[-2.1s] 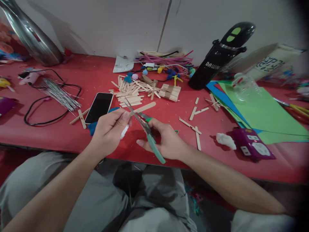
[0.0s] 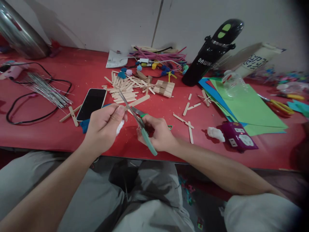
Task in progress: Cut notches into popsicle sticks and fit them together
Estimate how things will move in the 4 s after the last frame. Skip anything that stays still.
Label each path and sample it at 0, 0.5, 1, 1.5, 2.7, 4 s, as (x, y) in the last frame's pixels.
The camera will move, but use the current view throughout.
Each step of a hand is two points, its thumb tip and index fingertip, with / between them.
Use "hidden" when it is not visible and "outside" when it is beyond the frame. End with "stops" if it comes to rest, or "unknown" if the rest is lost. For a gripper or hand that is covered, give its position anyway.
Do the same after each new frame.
green-handled scissors: (141, 126) (140, 125) (140, 125) (140, 125) (140, 124) (167, 103)
wooden popsicle stick: (135, 103) (134, 103) (136, 105) (135, 104) (131, 103) (150, 115)
crumpled white tissue: (120, 127) (119, 126) (119, 127) (119, 127) (114, 124) (133, 141)
left hand: (122, 109)/(123, 122) (124, 107)/(123, 122) (124, 108)/(123, 123) (124, 108)/(124, 123) (119, 106)/(118, 122) (139, 118)/(139, 134)
right hand: (138, 136)/(145, 132) (129, 139)/(143, 129) (129, 138)/(143, 129) (134, 133)/(142, 129) (131, 140)/(141, 130) (146, 123)/(149, 113)

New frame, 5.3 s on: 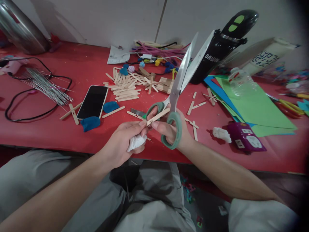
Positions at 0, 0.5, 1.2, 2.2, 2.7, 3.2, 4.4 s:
green-handled scissors: (173, 103) (173, 102) (178, 99) (155, 111) (144, 123) stops
wooden popsicle stick: (155, 117) (154, 115) (158, 121) (122, 95) (135, 100) (135, 102) (138, 103)
crumpled white tissue: (137, 142) (134, 139) (138, 147) (109, 121) (119, 127) (119, 127) (120, 130)
left hand: (148, 122)/(142, 137) (143, 119)/(140, 134) (151, 124)/(143, 141) (112, 98)/(116, 116) (122, 108)/(123, 124) (124, 110)/(123, 125) (126, 111)/(126, 127)
right hand: (150, 122)/(153, 117) (149, 126)/(153, 114) (155, 124)/(158, 114) (143, 126)/(153, 120) (133, 140)/(145, 128) (133, 138)/(144, 131) (137, 143)/(144, 132)

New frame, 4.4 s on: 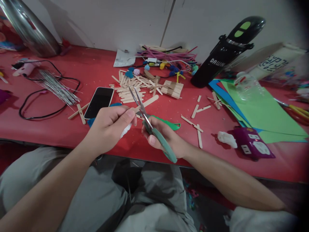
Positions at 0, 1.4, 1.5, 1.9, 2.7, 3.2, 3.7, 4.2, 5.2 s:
green-handled scissors: (148, 125) (148, 125) (148, 125) (147, 124) (147, 130) (145, 133) stops
wooden popsicle stick: (144, 104) (146, 104) (146, 104) (128, 86) (155, 112) (155, 114) (150, 120) (149, 119) (152, 116)
crumpled white tissue: (126, 130) (128, 131) (127, 131) (121, 121) (139, 137) (141, 137) hidden hidden (137, 137)
left hand: (132, 112)/(132, 127) (136, 112)/(135, 128) (136, 112)/(135, 128) (121, 98)/(125, 115) (144, 119)/(144, 133) (146, 121)/(142, 135) (148, 124)/(138, 137) (144, 122)/(138, 137) (144, 120)/(143, 135)
right hand: (143, 143)/(149, 133) (145, 142)/(146, 132) (145, 142)/(146, 132) (142, 143)/(147, 134) (147, 134)/(144, 128) (153, 122)/(152, 116) (152, 122)/(152, 120) (153, 123)/(149, 119) (164, 107)/(165, 116)

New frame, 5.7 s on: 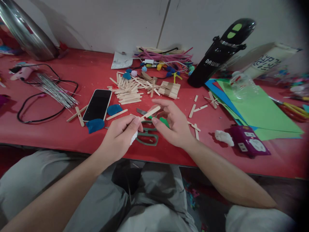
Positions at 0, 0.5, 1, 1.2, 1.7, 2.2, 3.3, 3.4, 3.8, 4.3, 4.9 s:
green-handled scissors: (142, 133) (142, 133) (142, 133) (142, 133) (135, 132) (139, 133) (146, 126) (144, 121) (145, 124) (145, 127) (145, 127)
wooden popsicle stick: (148, 114) (150, 118) (140, 117) (140, 115) (128, 114) (119, 106) (112, 99) (113, 98) (114, 98) (117, 102) (119, 102)
crumpled white tissue: (134, 137) (134, 136) (127, 127) (126, 125) (115, 117) (101, 112) (91, 106) (92, 106) (96, 108) (98, 108) (100, 109)
left hand: (140, 118)/(140, 133) (141, 119)/(141, 133) (132, 107)/(132, 120) (132, 107)/(131, 120) (122, 100)/(116, 114) (107, 90)/(106, 101) (95, 83)/(98, 93) (95, 82)/(98, 92) (99, 81)/(101, 93) (105, 83)/(103, 96) (107, 84)/(105, 96)
right hand: (153, 118)/(151, 103) (151, 123)/(152, 116) (151, 120)/(149, 122) (147, 122)/(144, 125) (143, 137)/(140, 129) (147, 139)/(144, 133) (141, 144)/(146, 127) (141, 141)/(147, 126) (138, 137)/(149, 129) stops

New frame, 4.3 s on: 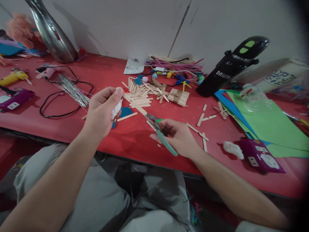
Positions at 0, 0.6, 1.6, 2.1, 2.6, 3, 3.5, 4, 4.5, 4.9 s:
wooden popsicle stick: (134, 104) (135, 105) (136, 107) (137, 108) (137, 108) (136, 107) (136, 107) (137, 109) (138, 111) (135, 110)
left hand: (126, 87)/(122, 98) (127, 88)/(123, 99) (128, 91)/(125, 100) (130, 93)/(127, 102) (128, 94)/(126, 102) (126, 92)/(125, 101) (129, 91)/(124, 102) (129, 92)/(127, 101) (128, 94)/(126, 103) (124, 97)/(126, 105)
right hand: (149, 139)/(157, 133) (149, 139)/(157, 134) (150, 139)/(162, 137) (151, 138)/(163, 142) (153, 140)/(163, 144) (148, 141)/(160, 141) (148, 140)/(162, 141) (148, 142)/(163, 142) (149, 141)/(162, 143) (149, 141)/(165, 143)

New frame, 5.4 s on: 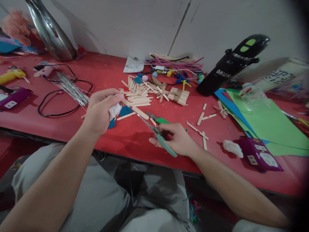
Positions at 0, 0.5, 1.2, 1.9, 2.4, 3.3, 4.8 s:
green-handled scissors: (155, 131) (162, 120) (173, 99) stops
wooden popsicle stick: (135, 108) (113, 81) (144, 131) (140, 123) (142, 121) (142, 121) (139, 121)
crumpled white tissue: (115, 111) (94, 96) (129, 126) hidden hidden hidden hidden
green utility knife: (164, 122) (164, 122) (164, 122) (170, 120) (166, 125) (166, 125) (158, 128)
left hand: (124, 95)/(124, 102) (104, 77)/(99, 88) (142, 126)/(134, 133) (135, 125)/(129, 131) (136, 125)/(129, 131) (137, 125)/(129, 131) (134, 125)/(129, 130)
right hand: (148, 143)/(164, 141) (155, 128)/(165, 126) (181, 102)/(179, 99) (169, 122)/(166, 125) (167, 130)/(157, 122) (167, 131)/(156, 125) (164, 136)/(154, 125)

